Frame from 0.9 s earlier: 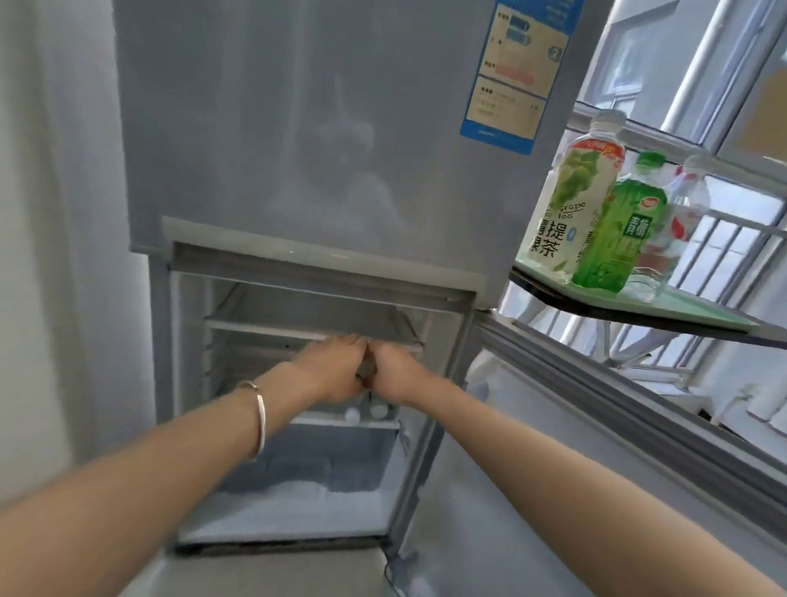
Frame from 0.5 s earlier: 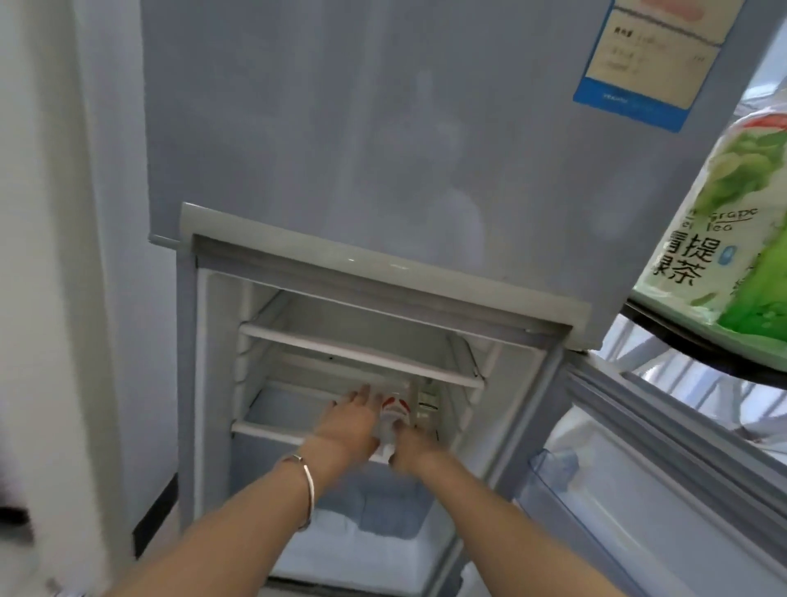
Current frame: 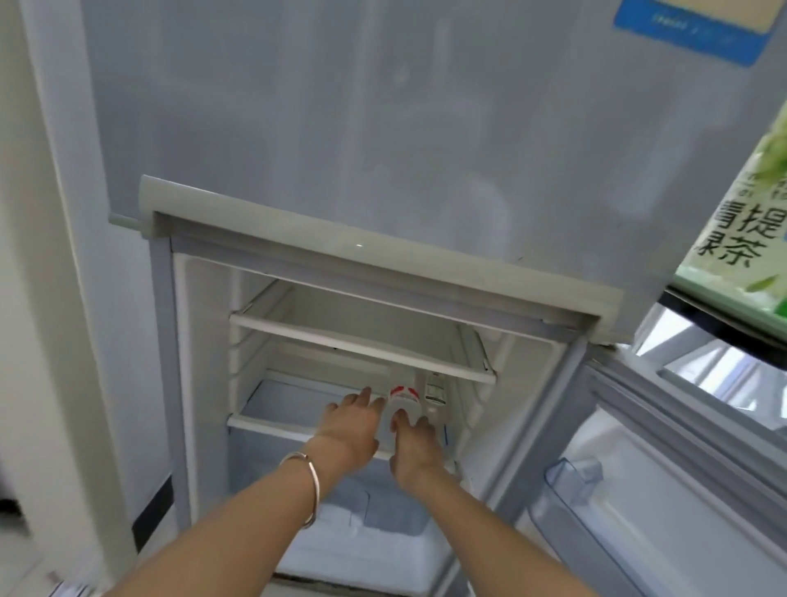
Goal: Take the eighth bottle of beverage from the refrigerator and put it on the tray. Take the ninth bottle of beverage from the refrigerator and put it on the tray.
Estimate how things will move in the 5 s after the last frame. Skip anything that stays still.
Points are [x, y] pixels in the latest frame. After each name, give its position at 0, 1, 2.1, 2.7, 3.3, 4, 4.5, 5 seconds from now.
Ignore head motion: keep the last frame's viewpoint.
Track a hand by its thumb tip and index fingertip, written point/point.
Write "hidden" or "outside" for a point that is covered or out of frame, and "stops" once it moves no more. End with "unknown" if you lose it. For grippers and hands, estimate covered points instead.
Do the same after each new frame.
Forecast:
clear water bottle with red label: [402, 409] [529, 349] outside outside stops
tea bottle with dark green neck label and white cap: [434, 399] [434, 399] [434, 399] [434, 399] [436, 400] [422, 417] [397, 423] [449, 433]
left hand: [373, 437]/[381, 391] [642, 291]/[566, 255] outside [460, 397]/[460, 370] [372, 447]/[374, 402] [371, 457]/[373, 415] [393, 467]/[382, 388] [516, 436]/[480, 399]
right hand: [400, 454]/[399, 422] [501, 443]/[505, 380] outside [475, 398]/[463, 370] [409, 446]/[419, 431] [390, 456]/[391, 444] [395, 401]/[400, 393] [488, 484]/[479, 413]

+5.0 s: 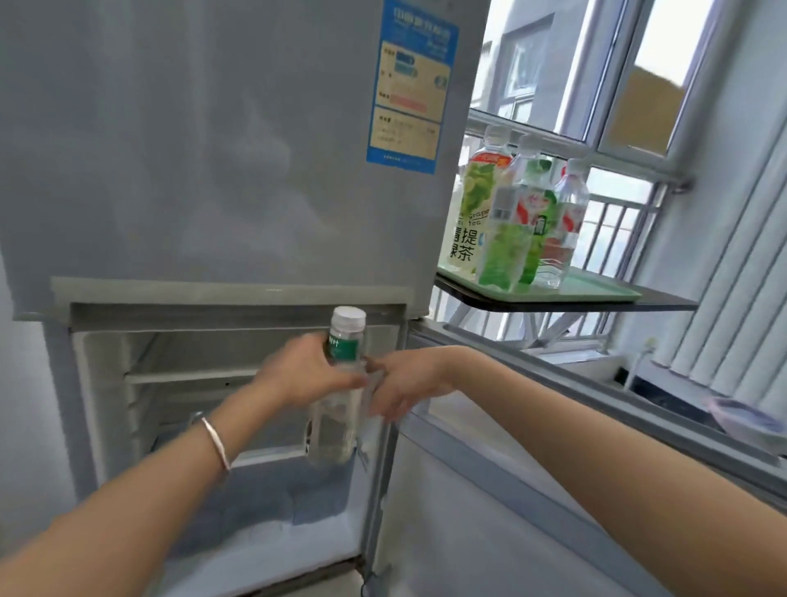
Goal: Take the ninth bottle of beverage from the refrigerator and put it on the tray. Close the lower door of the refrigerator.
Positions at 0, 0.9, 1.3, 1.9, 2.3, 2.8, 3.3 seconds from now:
tea bottle with dark green neck label and white cap: [336, 391] [584, 212] [556, 229] stops
gray lower refrigerator door: [566, 499] [566, 499] [566, 499] [560, 501] [506, 509] [303, 544] [260, 471]
left hand: [373, 382]/[350, 370] [593, 258]/[584, 193] [556, 282]/[569, 258] [537, 360]/[544, 351] [530, 387]/[520, 365] [385, 411]/[377, 366] [215, 453]/[212, 360]
right hand: [364, 413]/[354, 382] [570, 245]/[576, 227] [546, 258]/[546, 246] [561, 398]/[544, 366] [535, 388]/[519, 398] [405, 436]/[376, 382] [266, 429]/[274, 332]

